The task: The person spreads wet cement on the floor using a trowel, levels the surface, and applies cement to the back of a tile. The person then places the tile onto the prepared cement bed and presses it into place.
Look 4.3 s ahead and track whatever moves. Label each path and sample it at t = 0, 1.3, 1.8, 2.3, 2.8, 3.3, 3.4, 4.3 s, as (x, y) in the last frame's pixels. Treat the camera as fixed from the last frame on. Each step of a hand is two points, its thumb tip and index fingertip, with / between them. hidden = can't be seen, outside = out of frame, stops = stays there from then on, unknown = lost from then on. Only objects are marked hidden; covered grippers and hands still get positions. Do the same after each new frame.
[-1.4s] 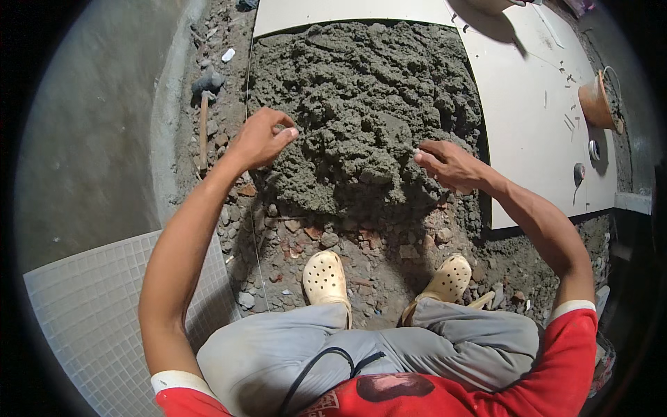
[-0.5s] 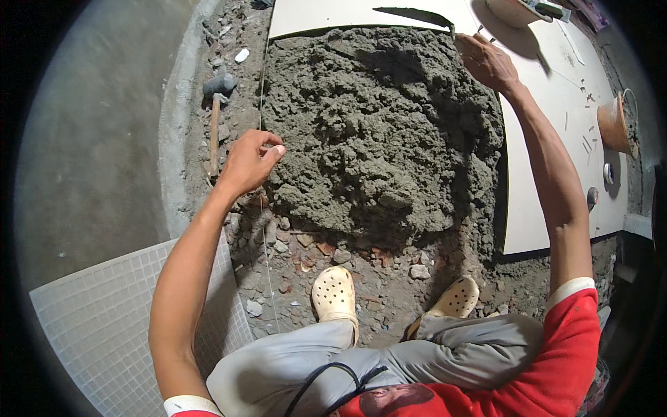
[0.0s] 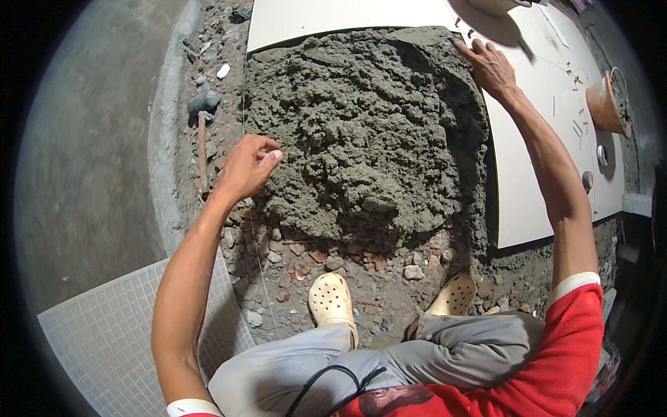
steel trowel with wooden handle: (440, 38) (409, 72) (303, 21) (330, 55) (309, 9) (325, 25) (361, 24) (299, 34)
left hand: (278, 152)/(274, 146) (268, 155)/(264, 150) (258, 163)/(254, 160) (239, 166)/(240, 156) (267, 158)/(270, 147) (260, 189)/(259, 179) (263, 190)/(261, 178) (249, 201)/(247, 192)
right hand: (479, 58)/(458, 40) (457, 86)/(452, 85) (340, 42)/(326, 32) (350, 49)/(364, 60) (336, 16)/(337, 6) (358, 26)/(347, 23) (395, 28)/(382, 21) (325, 47)/(331, 48)

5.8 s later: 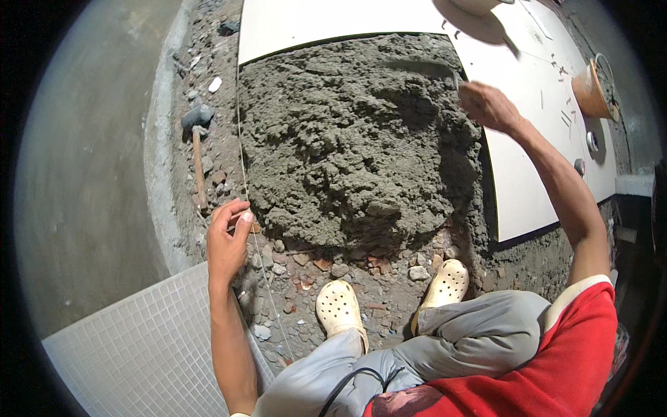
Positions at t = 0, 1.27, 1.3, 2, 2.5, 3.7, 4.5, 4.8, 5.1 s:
steel trowel with wooden handle: (440, 71) (461, 62) (462, 52) (474, 80) (473, 55) (488, 93) (469, 33) (457, 29) (403, 28)
left hand: (247, 215)/(245, 204) (243, 224)/(243, 215) (243, 224)/(243, 215) (241, 231)/(242, 221) (245, 228)/(246, 217) (240, 222)/(241, 212) (230, 236)/(231, 227) (228, 240)/(228, 229) (226, 242)/(226, 231)
right hand: (460, 101)/(462, 92) (489, 83)/(490, 87) (491, 79)/(493, 81) (495, 109)/(495, 101) (467, 76)/(474, 81) (484, 123)/(486, 120) (492, 52)/(496, 53) (478, 42)/(480, 44) (444, 36)/(438, 27)

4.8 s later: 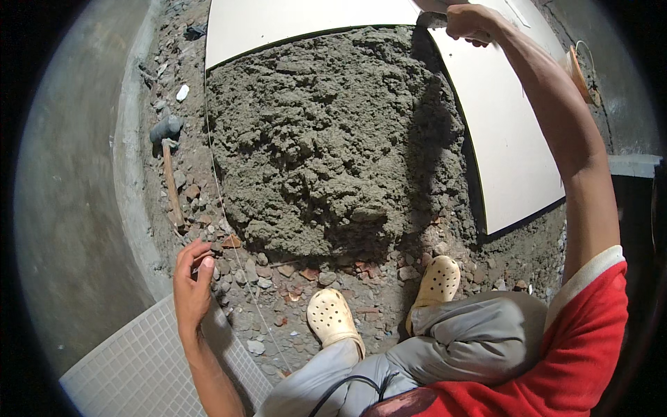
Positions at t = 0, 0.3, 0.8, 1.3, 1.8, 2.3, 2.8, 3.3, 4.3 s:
steel trowel with wooden handle: (436, 20) (378, 21) (424, 41) (471, 93) (433, 174) (344, 213) (406, 230) (486, 198) (434, 118)
left hand: (209, 260)/(207, 248) (207, 263)/(205, 250) (203, 269)/(203, 257) (211, 263)/(210, 252) (231, 274)/(227, 258) (233, 283)/(232, 271) (218, 268)/(219, 258) (233, 241)/(236, 229) (237, 256)/(236, 243)
right hand: (458, 33)/(460, 35) (422, 27)/(415, 19) (441, 62)/(445, 59) (488, 122)/(492, 119) (454, 204)/(451, 215) (358, 232)/(363, 247) (424, 253)/(419, 269) (471, 237)/(482, 222) (446, 151)/(447, 141)

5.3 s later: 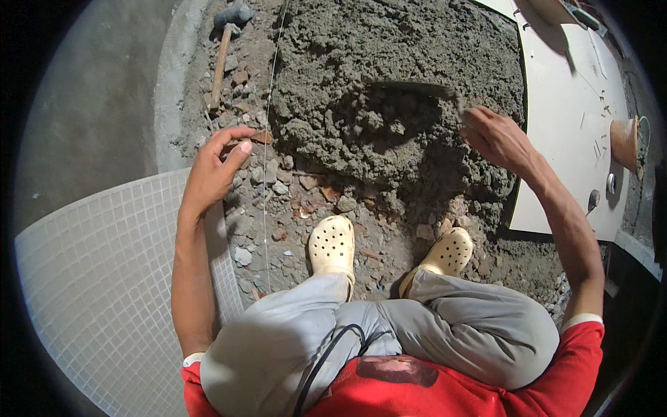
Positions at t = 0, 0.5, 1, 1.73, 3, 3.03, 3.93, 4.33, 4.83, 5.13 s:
steel trowel with wooden handle: (436, 94) (410, 146) (414, 143) (358, 67) (381, 32) (379, 42) (320, 19) (388, 52) (363, 88) (376, 145)
left hand: (247, 146)/(251, 136) (239, 148)/(242, 141) (234, 149)/(236, 142) (234, 141)/(237, 139) (241, 142)/(245, 139) (242, 142)/(245, 139) (233, 140)/(237, 136) (217, 157)/(222, 151) (227, 160)/(231, 153) (224, 167)/(227, 160)
right hand: (467, 134)/(473, 126) (436, 145)/(446, 162) (445, 146)/(455, 168) (383, 89)/(376, 109) (395, 31)/(416, 54) (393, 36)/(412, 60) (369, 27)/(346, 16) (427, 94)/(424, 84) (399, 137)/(393, 123) (426, 168)/(417, 153)

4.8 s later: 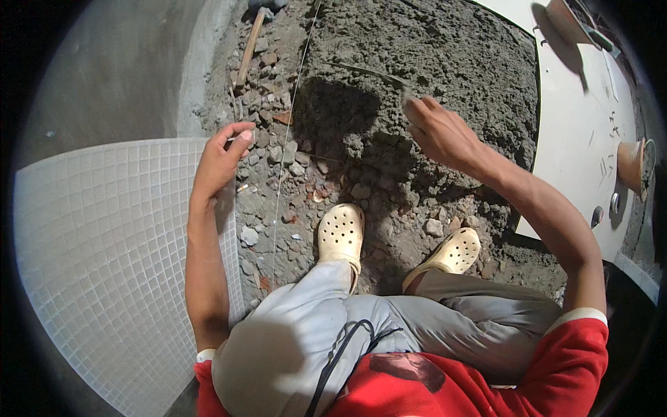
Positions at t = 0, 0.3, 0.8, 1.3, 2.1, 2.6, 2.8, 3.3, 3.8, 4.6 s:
steel trowel with wooden handle: (390, 80) (396, 136) (453, 104) (501, 103) (497, 150) (511, 180) (512, 187) (546, 164) (544, 75) (524, 202)
left hand: (250, 132)/(254, 127) (245, 139)/(248, 134) (246, 135)/(251, 131) (249, 130)/(251, 127) (247, 130)/(249, 128) (253, 124)/(255, 119) (256, 121)/(258, 117) (256, 118)/(259, 114) (251, 129)/(251, 126) (251, 122)/(254, 118)
right hand: (419, 130)/(415, 116) (442, 163)/(434, 148) (475, 145)/(471, 132) (512, 147)/(514, 133) (515, 193)/(517, 177) (518, 223)/(518, 218) (514, 223)/(511, 228) (563, 179)/(546, 182) (553, 78)/(539, 74) (537, 213)/(522, 216)

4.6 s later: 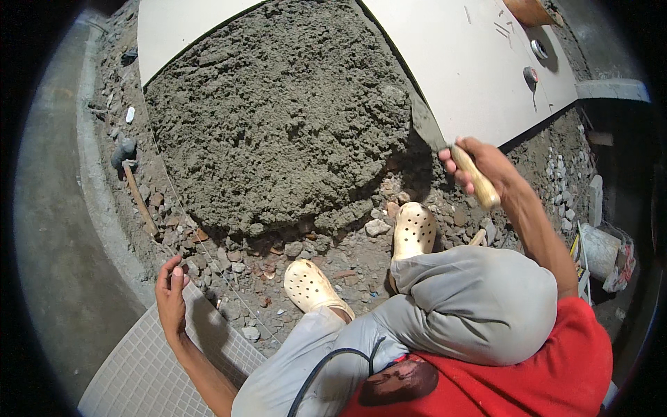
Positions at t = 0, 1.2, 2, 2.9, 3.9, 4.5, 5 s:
steel trowel with wooden handle: (438, 142) (354, 106) (393, 112) outside outside outside hidden
orange mortar bucket with wire handle: (530, 10) (530, 10) (530, 10) (530, 10) outside (542, 1) (574, 25)
left hand: (177, 267)/(178, 257) (187, 254)/(189, 244) (164, 359)/(171, 340) outside (596, 374)/(582, 377) (643, 269)/(637, 275) (642, 260)/(637, 264)
right hand: (459, 140)/(446, 156) (383, 150)/(389, 138) (446, 183)/(448, 157) (551, 6)/(547, 2) outside/(556, 1) outside/(561, 6) unknown

